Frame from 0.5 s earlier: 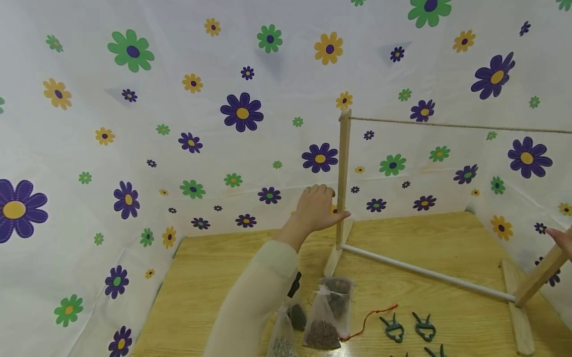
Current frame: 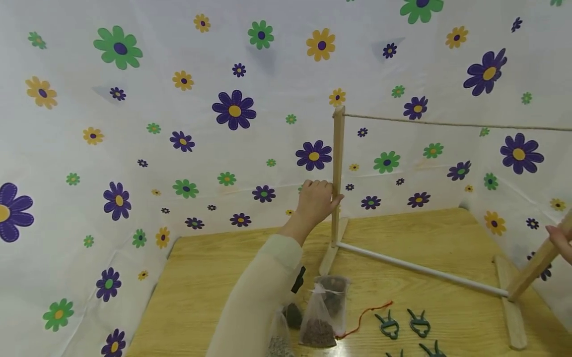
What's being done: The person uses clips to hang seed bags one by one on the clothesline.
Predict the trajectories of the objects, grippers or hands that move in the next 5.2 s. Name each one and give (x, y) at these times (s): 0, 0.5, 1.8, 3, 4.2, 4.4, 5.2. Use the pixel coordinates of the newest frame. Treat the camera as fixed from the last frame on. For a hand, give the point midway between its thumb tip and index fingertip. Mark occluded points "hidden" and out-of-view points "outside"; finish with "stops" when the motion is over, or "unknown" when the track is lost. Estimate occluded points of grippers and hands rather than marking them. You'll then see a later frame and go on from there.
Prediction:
wooden clothesline rack: (440, 203) (435, 199) (360, 195) (332, 200) stops
left hand: (324, 194) (318, 194) (256, 211) (235, 235) (267, 302) (268, 309) (268, 321)

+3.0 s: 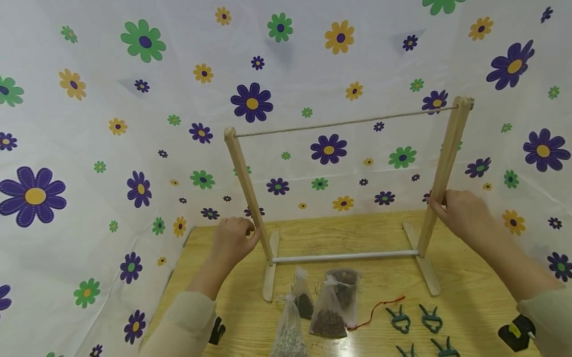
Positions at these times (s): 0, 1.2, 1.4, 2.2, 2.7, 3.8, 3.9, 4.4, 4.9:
mesh bag of pale seeds: (290, 332) (290, 334) (290, 333) (291, 334) (291, 335) (307, 319) (312, 316) (332, 298) (350, 271)
green plastic clip: (399, 319) (399, 319) (399, 319) (401, 320) (407, 317) (402, 284) (402, 279) (411, 261) (421, 223)
left hand: (250, 226) (280, 292) (280, 298) (280, 310) (284, 312) (295, 306) (298, 302) (316, 285) (335, 262)
right hand: (417, 204) (390, 290) (386, 297) (374, 301) (381, 300) (383, 282) (383, 277) (386, 258) (400, 223)

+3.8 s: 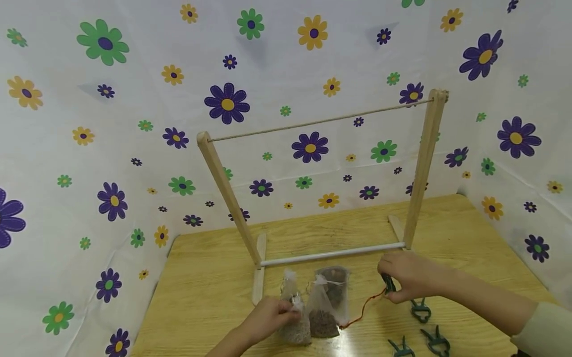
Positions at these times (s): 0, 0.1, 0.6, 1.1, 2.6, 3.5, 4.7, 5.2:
mesh bag of pale seeds: (296, 323) (300, 320) (318, 301) (334, 273) (384, 177) (392, 160) stops
green plastic clip: (388, 281) (387, 276) (393, 258) (401, 220) (406, 116) (394, 108) (407, 122) (407, 123)
left hand: (284, 310) (286, 306) (302, 288) (320, 263) (375, 161) (384, 144) (384, 149) (357, 169)
right hand: (370, 279) (370, 274) (371, 256) (382, 220) (400, 114) (390, 100) (398, 123) (411, 136)

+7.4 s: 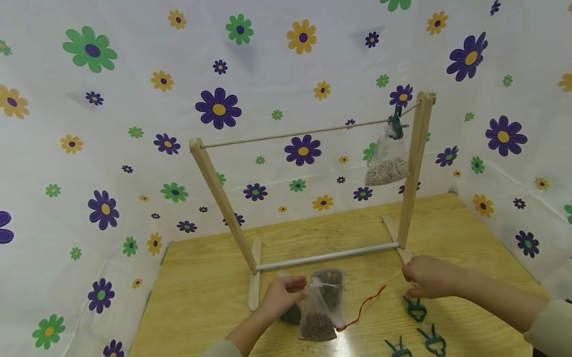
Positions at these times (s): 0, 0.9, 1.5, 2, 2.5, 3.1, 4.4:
mesh bag of brown seeds: (316, 315) (317, 316) (317, 316) (316, 317) (314, 318) (313, 297) (322, 239)
green plastic clip: (416, 309) (416, 311) (416, 310) (419, 308) (410, 300) (385, 272) (377, 232)
left hand: (297, 278) (306, 293) (307, 296) (306, 298) (302, 298) (302, 282) (312, 226)
right hand: (392, 285) (389, 293) (391, 290) (391, 289) (385, 286) (370, 273) (358, 231)

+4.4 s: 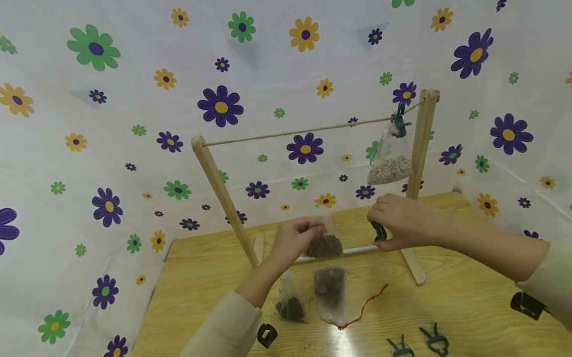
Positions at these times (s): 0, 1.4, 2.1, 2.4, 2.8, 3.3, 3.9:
mesh bag of brown seeds: (324, 237) (345, 179) (344, 168) (345, 169) (347, 172) (346, 167) (350, 170)
green plastic clip: (379, 231) (351, 136) (337, 122) (346, 131) (351, 133) (351, 129) (351, 127)
left hand: (314, 225) (334, 163) (335, 150) (335, 151) (337, 152) (337, 148) (339, 154)
right hand: (360, 230) (341, 130) (327, 114) (333, 123) (338, 125) (337, 120) (339, 131)

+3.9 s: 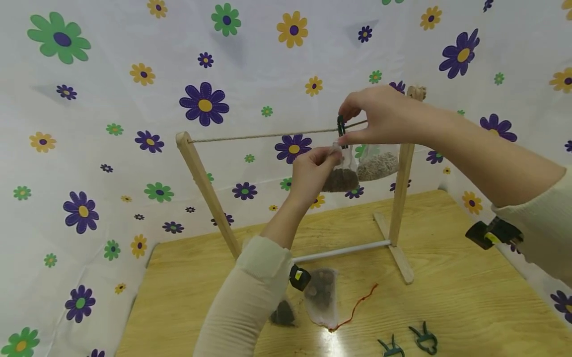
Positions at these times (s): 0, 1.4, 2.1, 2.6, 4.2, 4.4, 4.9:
green plastic clip: (425, 339) (425, 339) (425, 339) (425, 339) (427, 341) (427, 341) (411, 316)
left hand: (329, 155) (298, 257) (270, 304) (259, 308) (272, 296) (270, 296) (266, 296)
right hand: (329, 132) (349, 256) (369, 292) (385, 307) (394, 317) (395, 318) (386, 299)

